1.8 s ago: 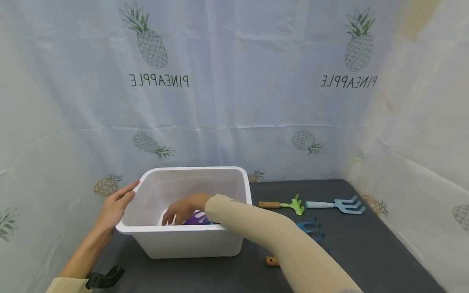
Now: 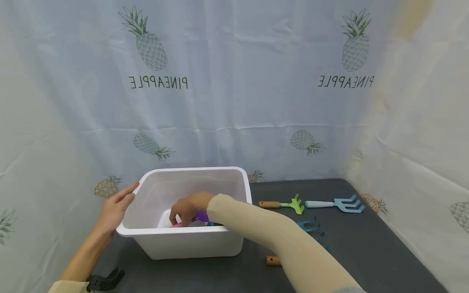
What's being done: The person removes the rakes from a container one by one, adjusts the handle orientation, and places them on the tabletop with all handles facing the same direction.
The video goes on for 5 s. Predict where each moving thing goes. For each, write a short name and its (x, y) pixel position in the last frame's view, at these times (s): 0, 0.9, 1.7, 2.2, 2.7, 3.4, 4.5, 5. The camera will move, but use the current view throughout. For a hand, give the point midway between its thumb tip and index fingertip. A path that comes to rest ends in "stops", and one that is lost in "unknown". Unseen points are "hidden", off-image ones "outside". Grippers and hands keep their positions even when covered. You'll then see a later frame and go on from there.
purple rake with pink handle: (188, 220) (182, 215) (183, 204) (184, 197) (194, 188) (209, 180) (246, 173) (262, 173)
right hand: (179, 230) (169, 223) (167, 212) (166, 204) (176, 193) (187, 183) (221, 179) (239, 179)

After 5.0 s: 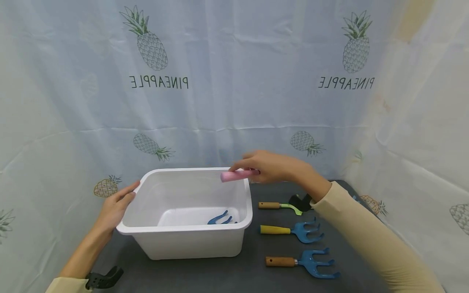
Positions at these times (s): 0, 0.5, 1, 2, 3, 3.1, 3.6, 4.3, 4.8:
purple rake with pink handle: (262, 173) (277, 175) (291, 180) (328, 198) (351, 219) (352, 221) (353, 227) stops
right hand: (239, 179) (254, 181) (269, 184) (310, 198) (339, 217) (339, 219) (337, 227) (340, 229) (340, 231)

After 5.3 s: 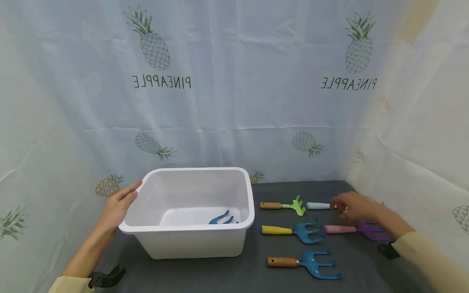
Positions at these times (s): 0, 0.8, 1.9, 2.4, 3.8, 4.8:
right hand: (337, 217) (305, 186) (246, 173) (220, 174) (181, 194) (176, 207)

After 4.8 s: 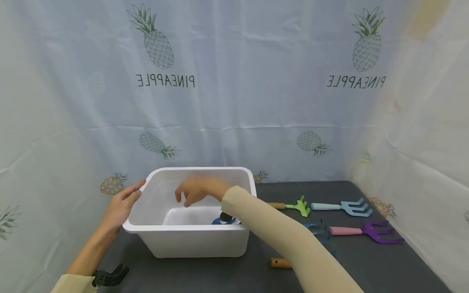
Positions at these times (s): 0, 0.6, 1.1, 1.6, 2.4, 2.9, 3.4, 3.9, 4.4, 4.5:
blue rake with yellow handle: (215, 222) (215, 222) (215, 222) (215, 222) (210, 223) (206, 223) (202, 218) (199, 210) (196, 205) (196, 204)
right hand: (179, 207) (182, 226) (180, 239) (183, 243) (197, 241) (190, 238) (187, 225) (183, 216) (179, 211) (179, 210)

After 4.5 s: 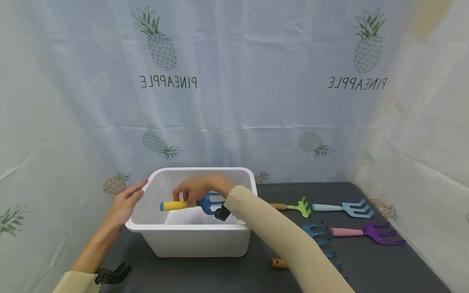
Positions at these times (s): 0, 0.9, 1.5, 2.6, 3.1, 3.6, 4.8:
blue rake with yellow handle: (198, 203) (201, 190) (207, 180) (247, 173) (273, 180) (296, 185) (354, 224)
right hand: (181, 209) (183, 193) (188, 182) (227, 176) (251, 181) (276, 184) (334, 222)

